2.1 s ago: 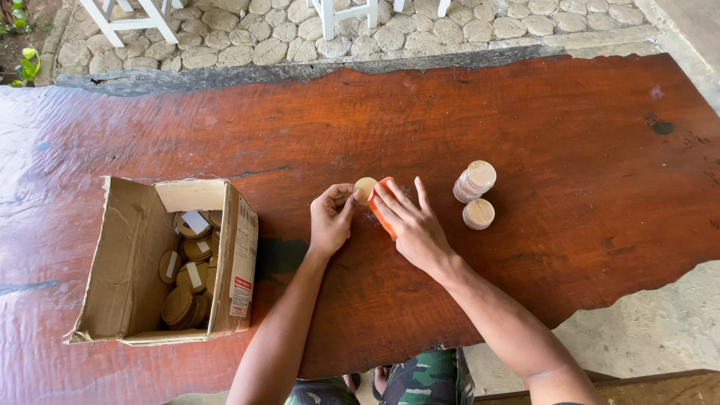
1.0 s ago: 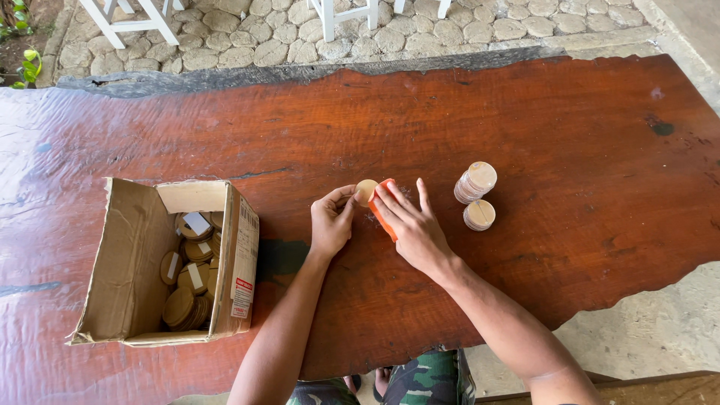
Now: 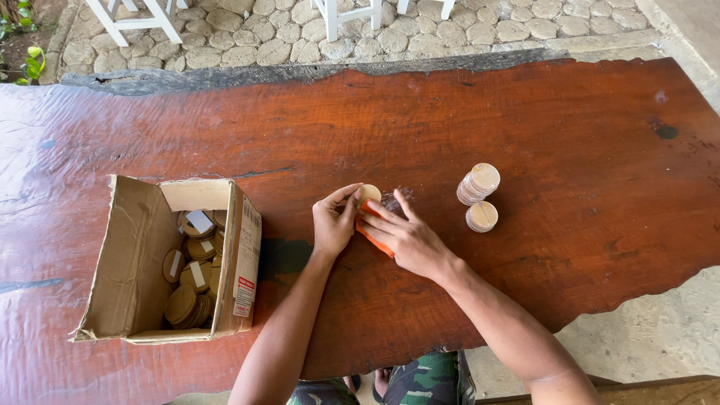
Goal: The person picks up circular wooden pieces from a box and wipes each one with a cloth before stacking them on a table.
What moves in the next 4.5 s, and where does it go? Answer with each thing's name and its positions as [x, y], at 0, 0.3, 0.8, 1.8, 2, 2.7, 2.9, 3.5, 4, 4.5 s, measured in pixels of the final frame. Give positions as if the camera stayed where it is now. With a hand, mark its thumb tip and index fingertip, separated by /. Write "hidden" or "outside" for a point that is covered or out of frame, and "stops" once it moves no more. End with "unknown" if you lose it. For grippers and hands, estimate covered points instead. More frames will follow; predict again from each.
orange cloth: [375, 230] [376, 229] [379, 221] [377, 228] [387, 212] [386, 211] [378, 228] [381, 219] [375, 234] [385, 213]
right hand: [389, 232]/[363, 230] [391, 232]/[364, 230] [397, 226]/[368, 216] [397, 228]/[366, 221] [405, 221]/[373, 205] [402, 220]/[372, 206] [393, 230]/[365, 225] [400, 224]/[369, 213] [387, 235]/[362, 235] [402, 222]/[371, 207]

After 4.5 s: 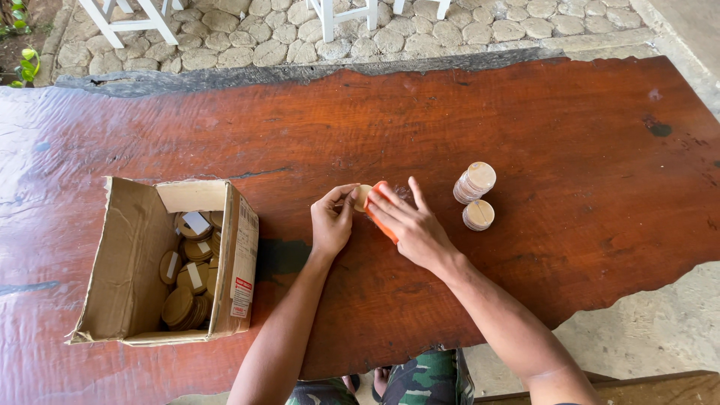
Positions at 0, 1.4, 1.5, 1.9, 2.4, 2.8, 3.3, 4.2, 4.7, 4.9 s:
orange cloth: [382, 213] [379, 222] [386, 212] [381, 219] [378, 231] [381, 221] stops
left hand: [354, 191]/[360, 185] [358, 193]/[364, 191] [362, 194]/[369, 191] [363, 195]/[369, 198] stops
right hand: [400, 222]/[368, 206] [395, 225]/[368, 220] [402, 219]/[370, 207] [394, 224]/[368, 219] [387, 232]/[366, 233] [392, 225]/[371, 223] [388, 230]/[372, 230] [389, 227]/[368, 221] [385, 234]/[370, 234] [388, 227]/[369, 220]

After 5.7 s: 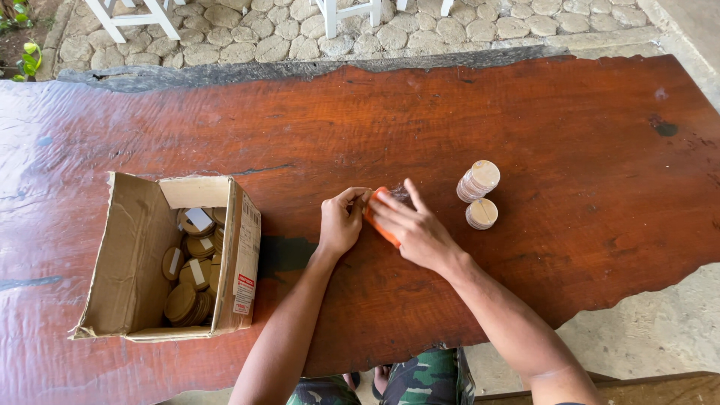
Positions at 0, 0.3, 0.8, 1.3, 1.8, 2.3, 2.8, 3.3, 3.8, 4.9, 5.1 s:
orange cloth: [382, 218] [385, 214] [378, 233] [384, 216] [380, 232] [381, 222] [380, 224] [380, 222] [381, 221] [378, 232] [381, 222]
right hand: [395, 224]/[373, 219] [399, 221]/[373, 210] [389, 234]/[367, 233] [394, 223]/[372, 213] [387, 235]/[369, 233] [392, 228]/[372, 222] [392, 230]/[372, 225] [390, 228]/[370, 224] [388, 228]/[372, 223] [389, 234]/[369, 232] [391, 227]/[371, 222]

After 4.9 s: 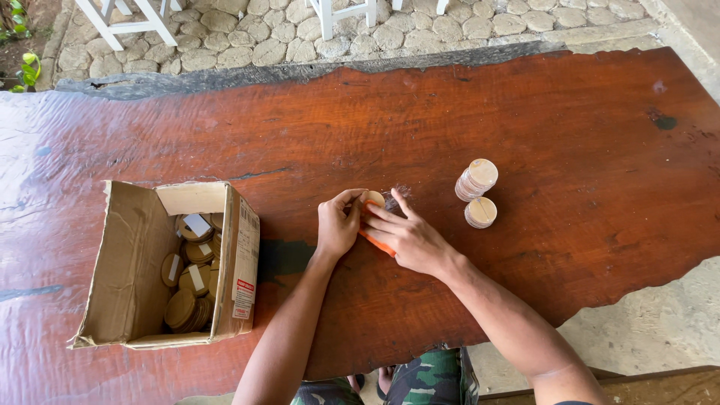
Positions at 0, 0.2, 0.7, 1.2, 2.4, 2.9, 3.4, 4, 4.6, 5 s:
orange cloth: [377, 233] [380, 223] [377, 230] [383, 217] [376, 231] [386, 211] [376, 229] [378, 225] [384, 213] [379, 221]
right hand: [388, 235]/[368, 233] [390, 228]/[370, 223] [386, 231]/[368, 231] [393, 223]/[372, 217] [387, 232]/[365, 232] [400, 220]/[375, 207] [387, 232]/[368, 229] [390, 229]/[370, 223] [398, 222]/[373, 209] [392, 228]/[371, 220]

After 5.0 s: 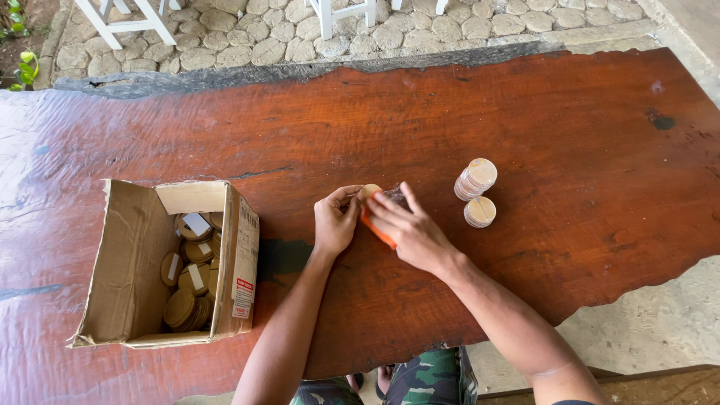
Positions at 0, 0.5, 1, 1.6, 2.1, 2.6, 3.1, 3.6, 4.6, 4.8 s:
right hand: [391, 228]/[370, 221] [388, 230]/[367, 223] [395, 224]/[371, 213] [399, 221]/[371, 205] [388, 233]/[366, 227] [395, 224]/[370, 212] [384, 234]/[365, 233] [394, 224]/[370, 217] [399, 225]/[368, 210] [392, 232]/[365, 225]

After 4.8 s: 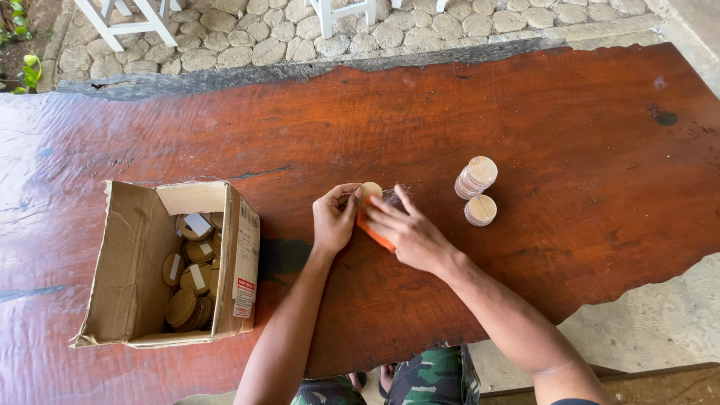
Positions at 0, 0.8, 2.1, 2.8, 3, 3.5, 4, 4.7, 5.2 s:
round wooden disc: [370, 192] [364, 192] [377, 201] [422, 187] [452, 189] [488, 211] stops
orange cloth: [376, 226] [383, 210] [395, 214] [395, 214] [395, 214] [395, 214] [395, 214] [391, 208] [387, 200]
right hand: [393, 231]/[365, 223] [402, 220]/[371, 203] [372, 226]/[385, 185] [404, 200]/[427, 171] [433, 203]/[459, 175] [474, 224]/[499, 205] [469, 219]/[495, 201] [394, 244]/[392, 213] [384, 215]/[384, 207]

